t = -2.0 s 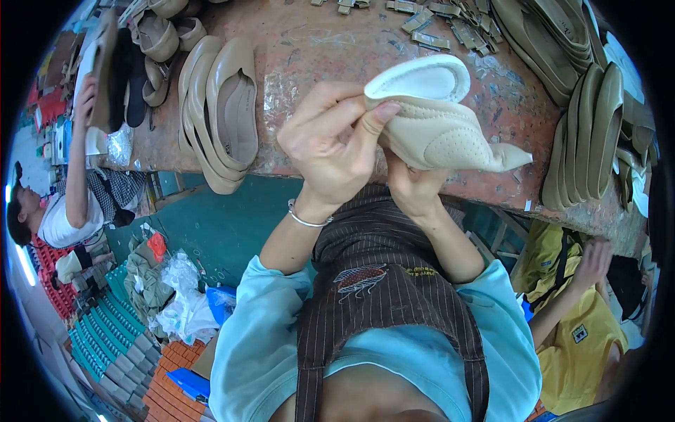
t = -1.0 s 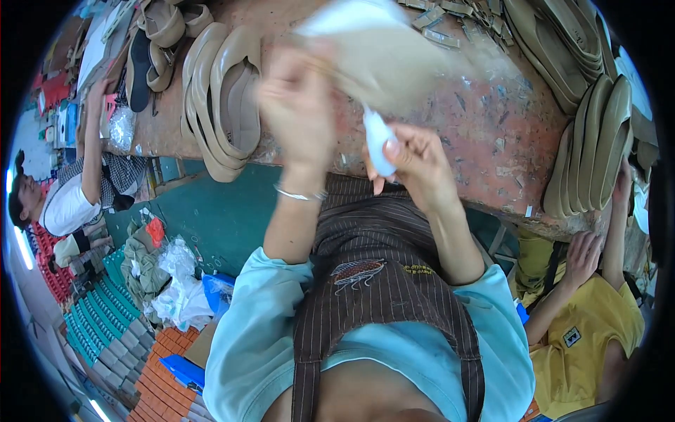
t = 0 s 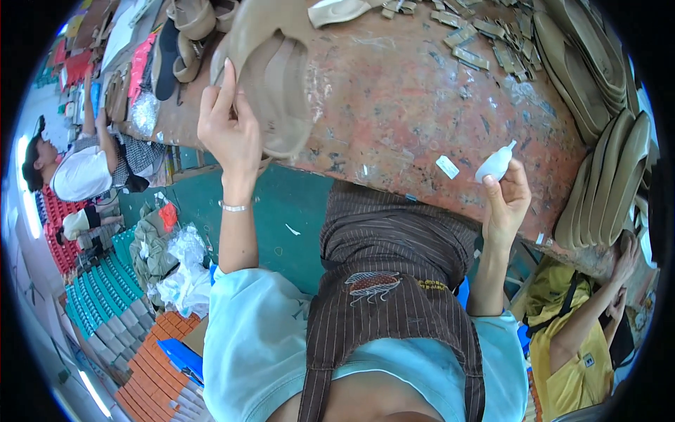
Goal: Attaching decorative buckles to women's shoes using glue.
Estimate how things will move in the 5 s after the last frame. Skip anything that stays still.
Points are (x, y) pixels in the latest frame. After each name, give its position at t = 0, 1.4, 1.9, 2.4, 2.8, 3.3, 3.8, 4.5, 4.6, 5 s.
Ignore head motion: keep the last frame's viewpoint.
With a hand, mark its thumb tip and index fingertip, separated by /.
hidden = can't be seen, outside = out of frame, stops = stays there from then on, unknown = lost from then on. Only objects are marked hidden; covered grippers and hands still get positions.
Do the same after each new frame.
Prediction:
small white glue bottle: (495, 165) (446, 157) (443, 155) (453, 159) (445, 84) stops
beige flat shoe: (269, 74) (400, 172) (401, 173) (400, 173) (402, 171) (403, 174) (400, 177) (401, 179) (397, 180) (363, 152)
beige rhinestone buckle: hidden hidden hidden hidden hidden (465, 55) (439, 148) (421, 142) (418, 143) (348, 146)
left hand: (247, 93)/(236, 65) (423, 178)/(424, 151) (423, 176)/(424, 149) (422, 174)/(420, 151) (417, 177)/(417, 154) (415, 172)/(417, 148) (415, 166)/(415, 152) (421, 153)/(425, 146) (419, 147)/(424, 143) (328, 154)/(328, 149)
right hand: (485, 175)/(490, 156) (447, 166)/(452, 156) (446, 164)/(451, 155) (461, 168)/(466, 157) (447, 96)/(452, 79) (476, 72)/(475, 55) (453, 149)/(449, 138) (435, 146)/(436, 140) (433, 148)/(445, 143) (482, 130)/(487, 119)

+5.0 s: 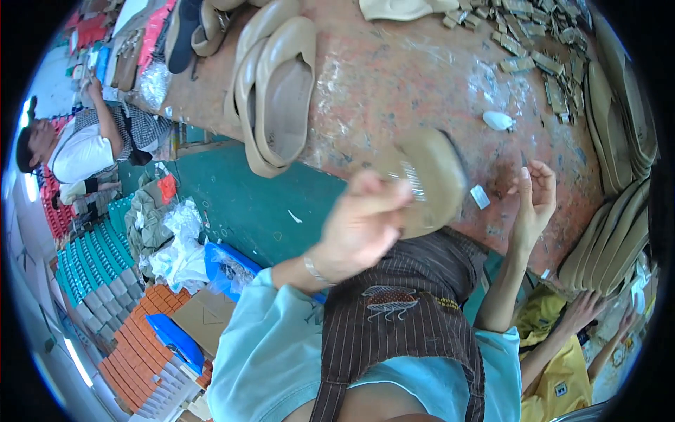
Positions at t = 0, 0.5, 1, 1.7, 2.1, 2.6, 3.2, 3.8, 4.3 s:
small white glue bottle: (498, 120) (498, 120) (504, 137) (491, 203) (486, 188) (482, 188) (483, 188) (509, 121) (502, 115)
beige flat shoe: (417, 185) outside stops
beige flat shoe: (285, 93) (285, 93) (314, 77) (431, 203) (433, 200) stops
left hand: (386, 185)/(387, 180) outside (288, 99)/(276, 59) (445, 200)/(444, 175) (457, 200)/(461, 170) (454, 201)/(455, 177) (456, 201)/(459, 173) (447, 201)/(447, 181) (442, 196)/(447, 178)
right hand: (520, 172)/(526, 162) (488, 143)/(511, 123) (493, 141)/(503, 133) (482, 206)/(490, 191) (479, 194)/(488, 178) (477, 193)/(486, 180) (480, 194)/(489, 184) (500, 126)/(507, 114) (553, 106)/(564, 101)

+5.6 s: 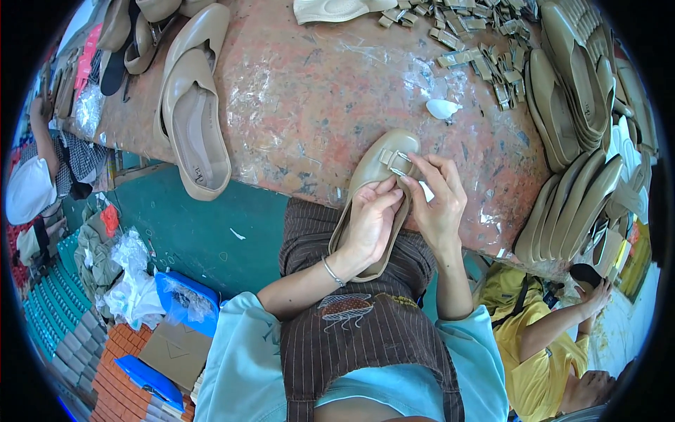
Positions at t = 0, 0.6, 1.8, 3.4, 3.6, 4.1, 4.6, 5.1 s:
beige flat shoe: (193, 51) (193, 51) (193, 51) (189, 83) (260, 123) (255, 140) stops
beige rhinestone buckle: (399, 162) (396, 177) hidden hidden hidden hidden hidden hidden
left hand: (399, 192)/(404, 173) (386, 167)/(397, 162) (26, 174)/(30, 157) (191, 122)/(192, 113) (262, 147)/(245, 145) (117, 102)/(123, 92) (360, 220)/(356, 216) (384, 224)/(373, 182)
right hand: (408, 179)/(416, 155) (413, 192)/(418, 167) (197, 228)/(199, 227) (433, 116)/(446, 105) (438, 121)/(452, 109) (443, 121)/(460, 108) (435, 115)/(453, 97) (434, 117)/(452, 98)

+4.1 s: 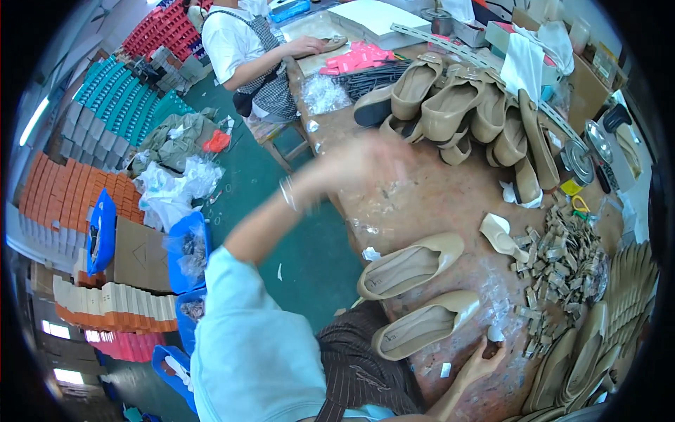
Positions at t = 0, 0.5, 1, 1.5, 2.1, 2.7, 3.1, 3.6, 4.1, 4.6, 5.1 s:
small white glue bottle: (495, 333) (493, 331) (491, 336) (493, 335) (492, 347) (459, 363) (453, 352) (450, 347) (450, 347) (449, 348) (488, 347)
beige flat shoe: (426, 325) (426, 325) (426, 325) (426, 321) (425, 325) (415, 346) stops
left hand: (391, 169)/(390, 162) (410, 354)/(409, 350) (414, 366)/(430, 342) (446, 312)/(451, 302) (457, 318)/(458, 315) (424, 346)/(416, 340) (426, 346)/(425, 341) (424, 347)/(427, 343) (426, 348)/(429, 344) stops
right hand: (486, 340)/(500, 339) (485, 334)/(503, 330) (483, 334)/(501, 331) (480, 334)/(497, 332) (487, 341)/(491, 341) (447, 363)/(458, 358) (438, 359)/(450, 353) (439, 358)/(449, 351) (439, 357)/(449, 352) (440, 358)/(448, 353) (478, 351)/(486, 346)

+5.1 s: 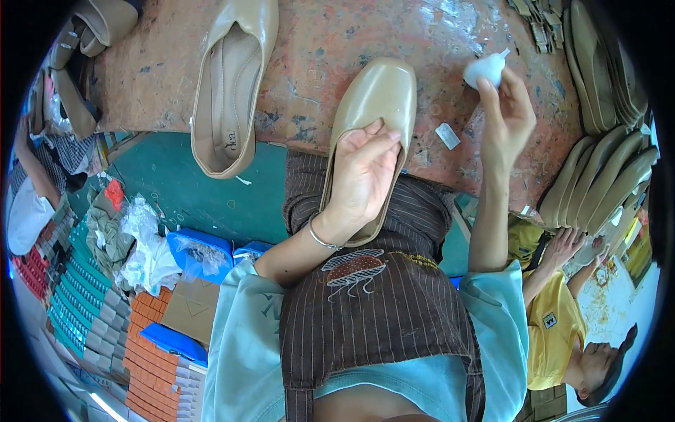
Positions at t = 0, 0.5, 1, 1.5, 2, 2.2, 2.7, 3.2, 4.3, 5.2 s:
small white glue bottle: (484, 71) (464, 50) (464, 50) (464, 50) (464, 50) (464, 50) (464, 50) (485, 99) (422, 139) (420, 138)
beige flat shoe: (369, 148) (350, 148) (360, 151) (367, 152) (364, 157) (343, 153) (84, 53) stops
beige flat shoe: (231, 84) (231, 84) (231, 84) (231, 84) (231, 84) (231, 84) (231, 84) (256, 58) (362, 148) (363, 148)
beige rhinestone buckle: hidden (533, 62) (516, 87) (386, 106) (381, 115) (312, 177) hidden hidden hidden hidden
left hand: (388, 132)/(377, 132) (364, 136)/(368, 123) (372, 136)/(370, 130) (377, 131)/(385, 119) (378, 115)/(389, 112) (274, 171)/(276, 139) (135, 5)/outside (268, 33)/(258, 25) (394, 146)/(392, 131) (398, 146)/(392, 139)
right hand: (472, 81)/(478, 66) (528, 62)/(537, 55) (509, 106)/(519, 95) (400, 122)/(408, 98) (403, 139)/(412, 111) (470, 130)/(487, 103) (443, 62)/(470, 39) (459, 92)/(466, 79) (416, 144)/(426, 128) (416, 144)/(428, 132)

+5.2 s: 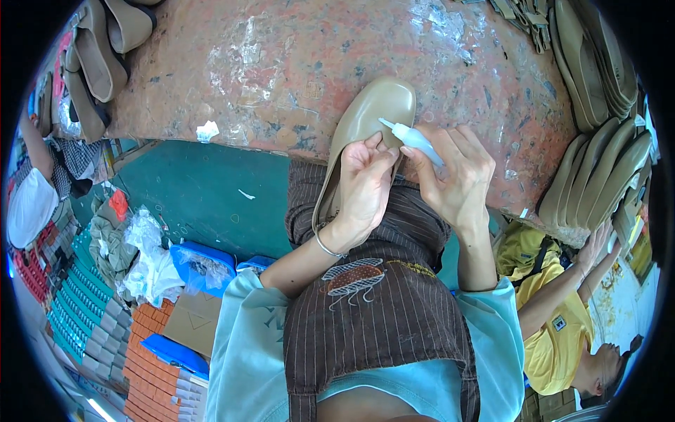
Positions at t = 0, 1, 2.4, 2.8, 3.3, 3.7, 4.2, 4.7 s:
small white glue bottle: (417, 140) (426, 143) (478, 98) (436, 50) stops
beige rhinestone buckle: hidden hidden hidden outside outside (482, 92) (480, 98) (382, 120)
left hand: (398, 150)/(391, 144) (395, 148)/(395, 137) (396, 151)/(373, 158) (380, 155)/(366, 149) (374, 155)/(370, 138) (376, 150)/(372, 145) (380, 151)/(383, 133) (383, 151)/(391, 131)
right hand: (415, 148)/(425, 135) (424, 149)/(432, 136) (466, 108)/(470, 94) (433, 65)/(440, 46) (486, 13)/(480, 2) (486, 101)/(493, 89) (475, 117)/(489, 99) (398, 138)/(397, 108)

